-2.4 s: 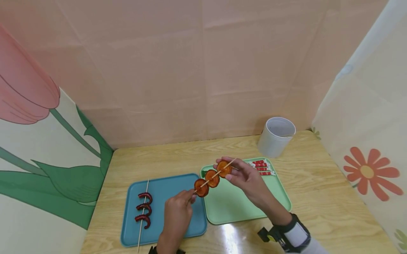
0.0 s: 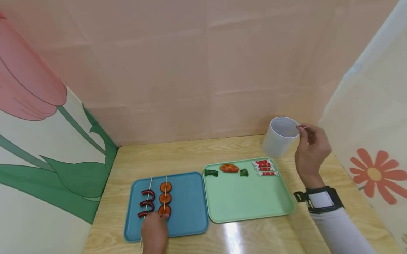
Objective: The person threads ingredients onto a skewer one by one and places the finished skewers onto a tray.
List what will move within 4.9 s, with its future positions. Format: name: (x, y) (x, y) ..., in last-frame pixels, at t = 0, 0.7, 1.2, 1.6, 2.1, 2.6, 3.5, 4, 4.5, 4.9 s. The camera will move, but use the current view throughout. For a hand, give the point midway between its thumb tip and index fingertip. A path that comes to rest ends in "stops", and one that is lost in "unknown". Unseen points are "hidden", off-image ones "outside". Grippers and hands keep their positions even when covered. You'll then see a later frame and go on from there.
wooden skewer stick: (301, 128) (239, 162) (229, 167) (215, 166) (213, 165) (214, 166) (218, 174) stops
green pepper piece: (244, 173) (244, 173) (244, 173) (244, 173) (243, 172) (242, 175) (237, 159) (235, 162) (235, 164) (235, 167)
left hand: (175, 219) (213, 183) (217, 185) (211, 185) (209, 186) (209, 187) (208, 191) stops
right hand: (313, 127) (269, 152) (252, 157) (251, 166) (252, 174) (251, 177) (248, 160) (244, 164) (244, 166) (245, 168)

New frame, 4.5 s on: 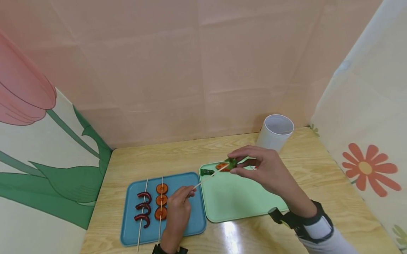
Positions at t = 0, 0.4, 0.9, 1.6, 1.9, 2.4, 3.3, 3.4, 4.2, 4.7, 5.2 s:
green pepper piece: (231, 163) (231, 166) (230, 167) (227, 170) (225, 170) (221, 170) (211, 177) (210, 177) (202, 184) (192, 185) (193, 185)
right hand: (241, 164) (241, 167) (239, 169) (237, 171) (236, 169) (232, 170) (223, 178) (222, 178) (212, 183) (234, 168) (232, 167)

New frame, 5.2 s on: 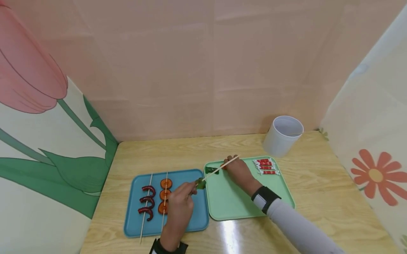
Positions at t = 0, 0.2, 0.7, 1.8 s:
orange grilled chicken wing: (225, 166) (225, 165) (231, 150) hidden
right hand: (237, 167) (237, 165) (239, 150) unknown

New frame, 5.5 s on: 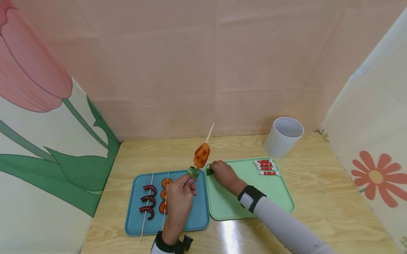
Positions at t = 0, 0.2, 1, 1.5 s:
wooden skewer stick: (201, 153) (200, 155) (211, 161) hidden
green pepper piece: (193, 173) (192, 174) (199, 179) hidden
orange grilled chicken wing: (202, 155) (200, 157) (209, 163) hidden
green pepper piece: (210, 170) (212, 163) (224, 132) hidden
left hand: (204, 181) (203, 182) (209, 188) unknown
right hand: (222, 170) (222, 163) (237, 135) unknown

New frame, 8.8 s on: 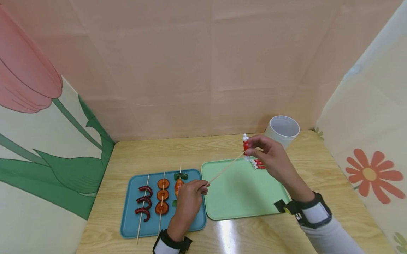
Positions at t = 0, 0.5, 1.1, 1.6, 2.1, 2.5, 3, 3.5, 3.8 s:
wooden skewer stick: (225, 169) (225, 168) (223, 168) (225, 157) (213, 156) (206, 156) (206, 154) (206, 155) hidden
red and white meat roll: (246, 146) (246, 145) (227, 155) (211, 174) (202, 176) (196, 175) (196, 175) (196, 174) hidden
left hand: (218, 185) (218, 187) (220, 187) (220, 182) (212, 181) (207, 181) stops
right hand: (257, 149) (255, 149) (240, 158) (223, 175) (241, 170) (272, 166) stops

